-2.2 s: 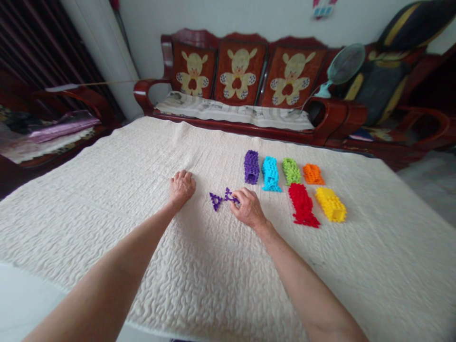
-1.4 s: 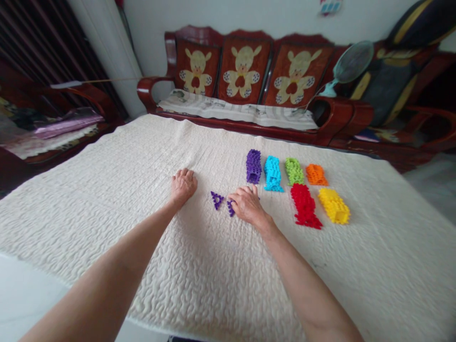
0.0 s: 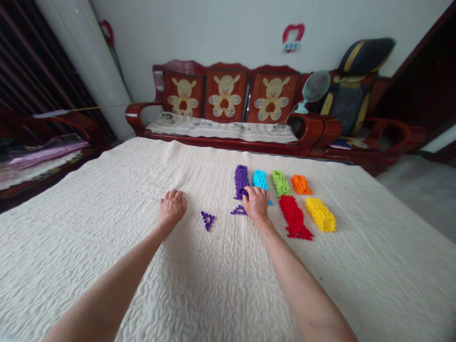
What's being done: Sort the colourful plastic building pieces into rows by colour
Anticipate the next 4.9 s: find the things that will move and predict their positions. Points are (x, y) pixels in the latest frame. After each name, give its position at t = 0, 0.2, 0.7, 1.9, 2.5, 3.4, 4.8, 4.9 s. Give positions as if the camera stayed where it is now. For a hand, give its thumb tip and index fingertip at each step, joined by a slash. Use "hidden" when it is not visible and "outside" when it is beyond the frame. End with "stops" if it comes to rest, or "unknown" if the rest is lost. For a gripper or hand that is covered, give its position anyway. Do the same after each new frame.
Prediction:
purple triangle piece: (239, 211) (239, 211) (237, 213) (241, 201) (238, 203) hidden hidden hidden
purple triangle piece: (207, 219) (207, 219) (207, 219) (207, 219) (207, 219) (227, 219) (242, 201) (243, 204)
right hand: (245, 195)/(244, 190) (247, 195)/(243, 193) (242, 211)/(243, 210) (247, 200)/(244, 196) (241, 206)/(238, 205) (227, 219)/(231, 219) (253, 201)/(248, 194) (257, 208)/(251, 202)

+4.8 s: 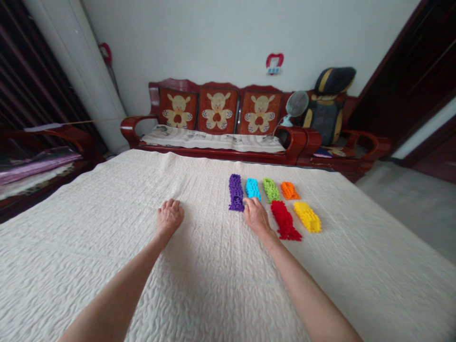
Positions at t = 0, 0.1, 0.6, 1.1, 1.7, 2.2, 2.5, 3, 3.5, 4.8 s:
left hand: (180, 207)/(181, 204) (179, 207)/(181, 204) (180, 207)/(181, 205) (180, 207)/(180, 204) (180, 207)/(180, 204) (179, 207)/(180, 205) (180, 207)/(181, 205) (179, 214)/(182, 211) (168, 234)/(173, 228) (217, 213)/(217, 198)
right hand: (247, 207)/(242, 201) (250, 213)/(245, 208) (241, 221)/(234, 218) (239, 219)/(235, 218) (240, 211)/(238, 216) (243, 200)/(239, 199) (246, 219)/(242, 221) (247, 236)/(242, 234) (250, 236)/(244, 235) (251, 214)/(247, 212)

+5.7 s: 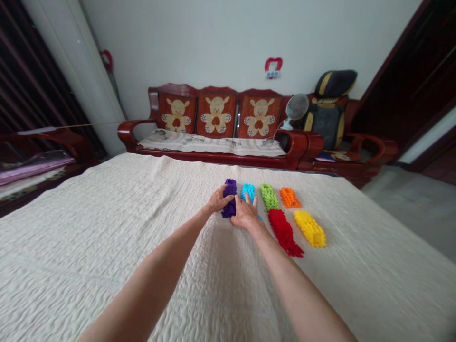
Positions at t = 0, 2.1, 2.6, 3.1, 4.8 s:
large stack of purple pieces: (229, 199) (87, 226) stops
small stack of purple pieces: hidden (228, 187) (229, 189) (222, 196) (112, 211)
left hand: (232, 196)/(227, 185) (185, 197)/(187, 191) (232, 176)/(233, 175) (216, 192)/(218, 188) (228, 195)/(230, 191)
right hand: (233, 216)/(234, 197) (219, 208)/(222, 193) (225, 206)/(235, 194) unknown

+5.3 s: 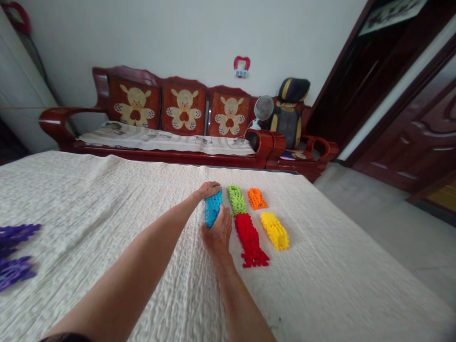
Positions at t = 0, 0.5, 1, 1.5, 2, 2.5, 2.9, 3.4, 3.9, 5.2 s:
stack of light blue pieces: (213, 207) (207, 212) (152, 232) (22, 230) (20, 237) stops
stack of red pieces: (250, 239) (250, 239) (250, 239) (250, 239) (250, 239) (250, 239) (248, 236) (246, 237) (246, 243) (37, 250)
left hand: (220, 188)/(221, 186) (213, 200)/(216, 193) (151, 217)/(154, 205) outside outside unknown
right hand: (205, 223)/(221, 205) (201, 227)/(215, 205) (139, 256)/(152, 222) outside/(29, 213) (68, 259)/(68, 240) (222, 259)/(224, 237) (244, 258)/(260, 239) (245, 257)/(260, 238) (236, 256)/(252, 234) (30, 261)/(28, 244)

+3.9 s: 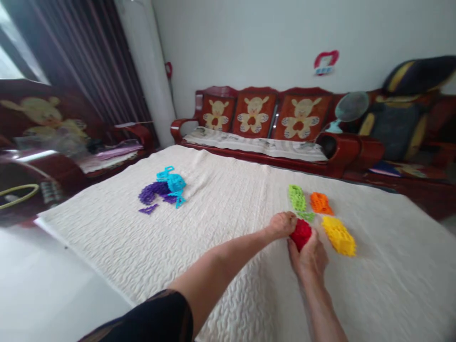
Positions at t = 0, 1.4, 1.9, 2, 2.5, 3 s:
stack of red pieces: (301, 234) (170, 195) (165, 190) stops
right hand: (291, 236)/(309, 226) (182, 194)/(181, 187) (284, 222)/(286, 212) (296, 227)/(300, 218) (294, 220)/(308, 212) (293, 219)/(309, 211)

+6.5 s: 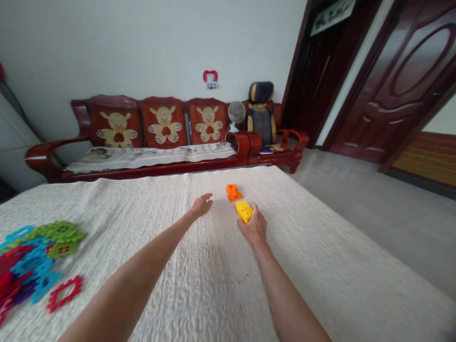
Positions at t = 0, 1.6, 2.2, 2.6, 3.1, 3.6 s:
stack of yellow pieces: (244, 211) (228, 216) (146, 236) (38, 237) (7, 256) outside
stack of orange pieces: (234, 193) (225, 200) (137, 222) (13, 227) outside outside
left hand: (210, 201)/(212, 195) (225, 201)/(222, 194) (142, 219)/(138, 213) (21, 226)/(19, 216) (4, 233)/(17, 230) (57, 268)/(66, 261)
right hand: (242, 218)/(254, 204) (227, 223)/(234, 205) (142, 247)/(154, 222) (26, 253)/(54, 222) outside/(15, 228) (127, 251)/(130, 234)

